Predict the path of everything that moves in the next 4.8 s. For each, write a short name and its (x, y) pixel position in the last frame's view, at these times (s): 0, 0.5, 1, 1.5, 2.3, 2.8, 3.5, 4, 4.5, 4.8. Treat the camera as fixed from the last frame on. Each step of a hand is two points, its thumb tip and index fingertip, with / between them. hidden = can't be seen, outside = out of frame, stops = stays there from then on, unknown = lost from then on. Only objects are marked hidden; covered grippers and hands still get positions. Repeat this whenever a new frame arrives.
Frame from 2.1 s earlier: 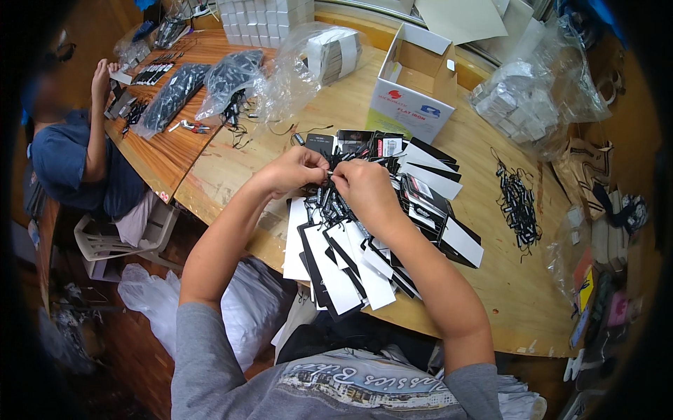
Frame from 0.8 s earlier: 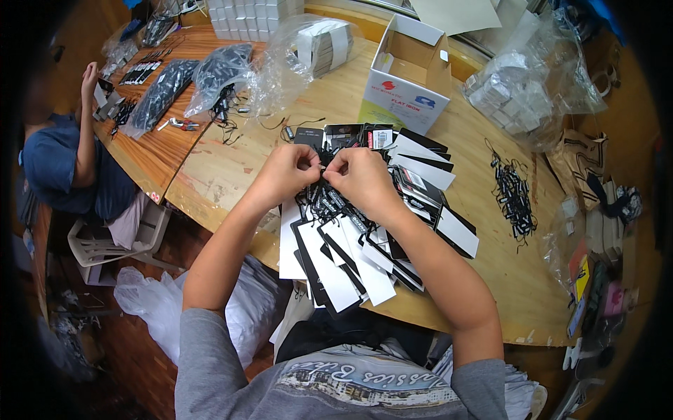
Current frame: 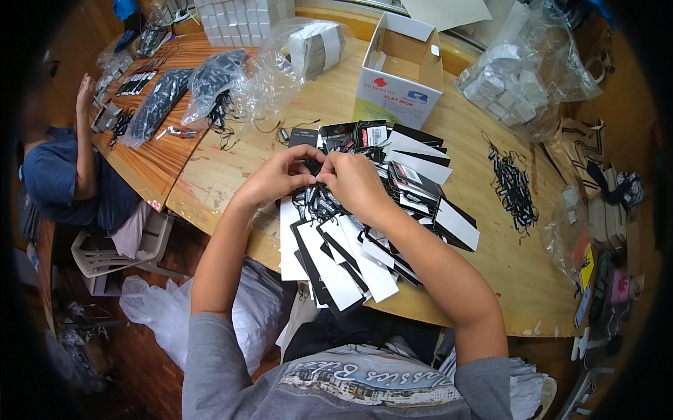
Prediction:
left hand: (314, 183)/(318, 173) (315, 176)/(314, 170) (319, 182)/(322, 173) (316, 176)/(316, 169) (314, 171)/(309, 164) (315, 181)/(317, 171) (300, 159)/(298, 151) (310, 174)/(310, 167) (307, 181)/(306, 177) (303, 172)/(309, 163)
right hand: (323, 175)/(329, 174) (327, 178)/(333, 178) (337, 178)/(339, 177) (332, 175)/(334, 176) (333, 183)/(333, 177) (328, 184)/(327, 172) (325, 177)/(330, 171) stops

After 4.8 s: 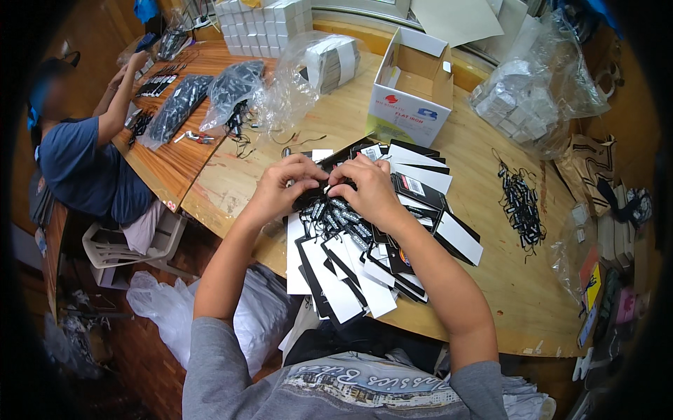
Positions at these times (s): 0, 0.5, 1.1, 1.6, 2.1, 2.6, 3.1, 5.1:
bunch of black and white hang tags: (364, 224) (364, 223) (363, 223) (364, 223) (364, 222) (363, 222) (363, 222) (381, 214)
brown paper bag: (586, 167) (586, 167) (586, 167) (586, 167) (586, 167) (586, 167) (586, 167) (604, 174)
left hand: (314, 183)/(321, 175) (315, 181)/(314, 176) (313, 177)/(314, 174) (317, 186)/(318, 181) (310, 181)/(312, 176) (315, 190)/(314, 183) (319, 193)/(320, 183) (432, 330)/(451, 311)
right hand: (331, 192)/(336, 184) (332, 191)/(338, 185) (331, 191)/(338, 185) (331, 191)/(338, 184) (332, 191)/(333, 182) (334, 188)/(335, 181) (334, 188)/(338, 182) (569, 162)/(566, 151)

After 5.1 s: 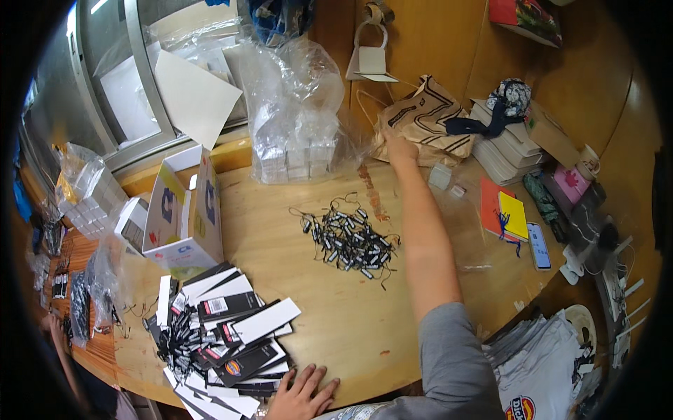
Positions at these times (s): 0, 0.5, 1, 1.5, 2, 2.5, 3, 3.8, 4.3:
brown paper bag: (426, 126) (466, 109) (465, 269) (414, 406) (469, 388) (432, 402) outside (346, 369) (336, 368)
small stack of white labels: hidden hidden hidden hidden hidden hidden hidden (324, 281) (306, 280)
left hand: (332, 398)/(334, 376) (329, 397)/(335, 383) (134, 380)/(136, 334) (300, 394)/(335, 378) (347, 402)/(440, 385) outside outside (274, 288)/(260, 264) (288, 300)/(243, 251)
right hand: (393, 141)/(386, 133) (504, 75)/(498, 62) (570, 351)/(577, 361) outside outside/(561, 417) (325, 332)/(313, 315) (215, 321)/(201, 297) (372, 285)/(360, 240) (355, 302)/(339, 257)

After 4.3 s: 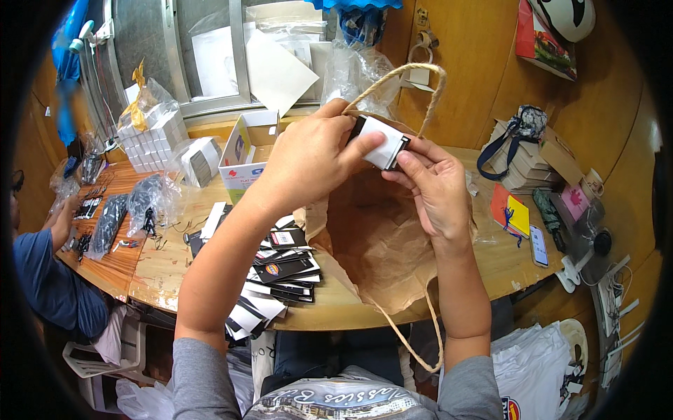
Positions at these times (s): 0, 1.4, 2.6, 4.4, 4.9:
bunch of black and white hang tags: (265, 268) (265, 268) (265, 268) (422, 24) (329, 78)
brown paper bag: (379, 226) (152, 125) (103, 322) (166, 222) (251, 258)
small stack of white labels: (381, 143) outside hidden hidden hidden
right hand: (403, 154)/(396, 138) (383, 21)/outside (173, 180)/(170, 179) outside unknown

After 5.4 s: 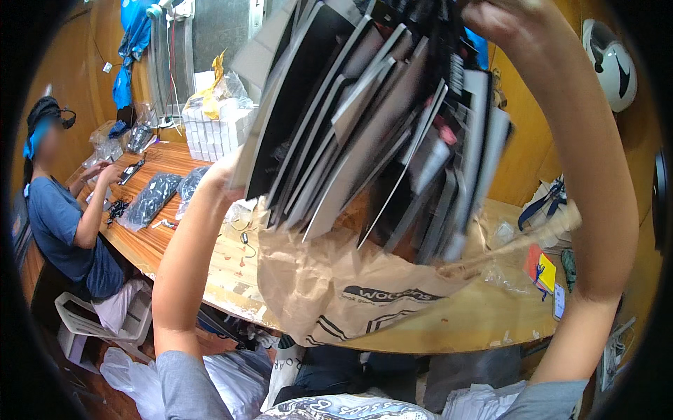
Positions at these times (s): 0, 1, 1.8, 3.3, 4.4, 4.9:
bunch of black and white hang tags: (373, 126) (358, 198) (293, 128) (377, 194) hidden hidden
brown paper bag: (357, 278) (338, 319) (365, 293) (345, 319) (397, 234) (429, 171)
left hand: (275, 140)/(290, 131) (301, 169)/(312, 145) (269, 176)/(287, 150) (299, 174)/(310, 144) (316, 209)/(326, 171) (235, 194)/(220, 159)
right hand: outside (372, 59)/(395, 74) outside/(404, 14) (390, 75)/(388, 86) (376, 197)/(377, 181) (477, 73)/(467, 77)

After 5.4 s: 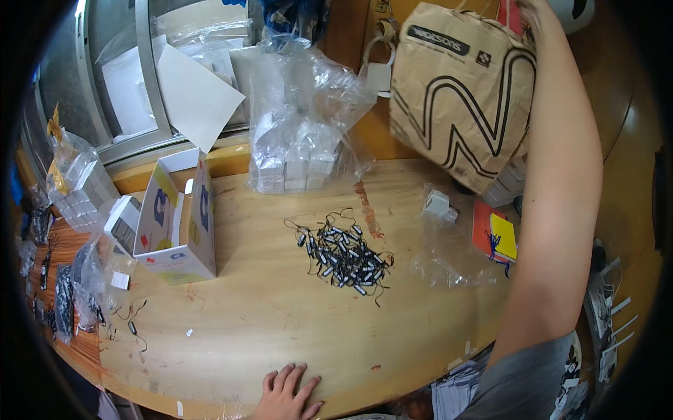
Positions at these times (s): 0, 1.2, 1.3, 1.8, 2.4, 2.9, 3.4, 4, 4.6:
brown paper bag: (463, 94) (472, 198) (472, 198) (472, 198) (472, 198) (469, 206) (471, 205) (437, 196) (437, 196)
small clear plastic bag with barcode labels: (447, 239) (452, 242) (455, 244) (477, 314) (411, 351) (510, 318) hidden hidden hidden
left hand: (318, 401)/(315, 378) (321, 403)/(320, 381) (319, 401)/(319, 379) (440, 327)/(445, 297) (409, 329)/(391, 324) (431, 195)/(463, 170) (447, 200)/(477, 169) (283, 266)/(288, 244) (307, 278)/(321, 262)
right hand: outside (454, 289)/(448, 266) (463, 284)/(458, 268) (513, 309)/(513, 301) (403, 373)/(408, 349) (489, 346)/(493, 333) (470, 161)/(468, 153) (474, 256)/(468, 252) (310, 112)/(295, 113)

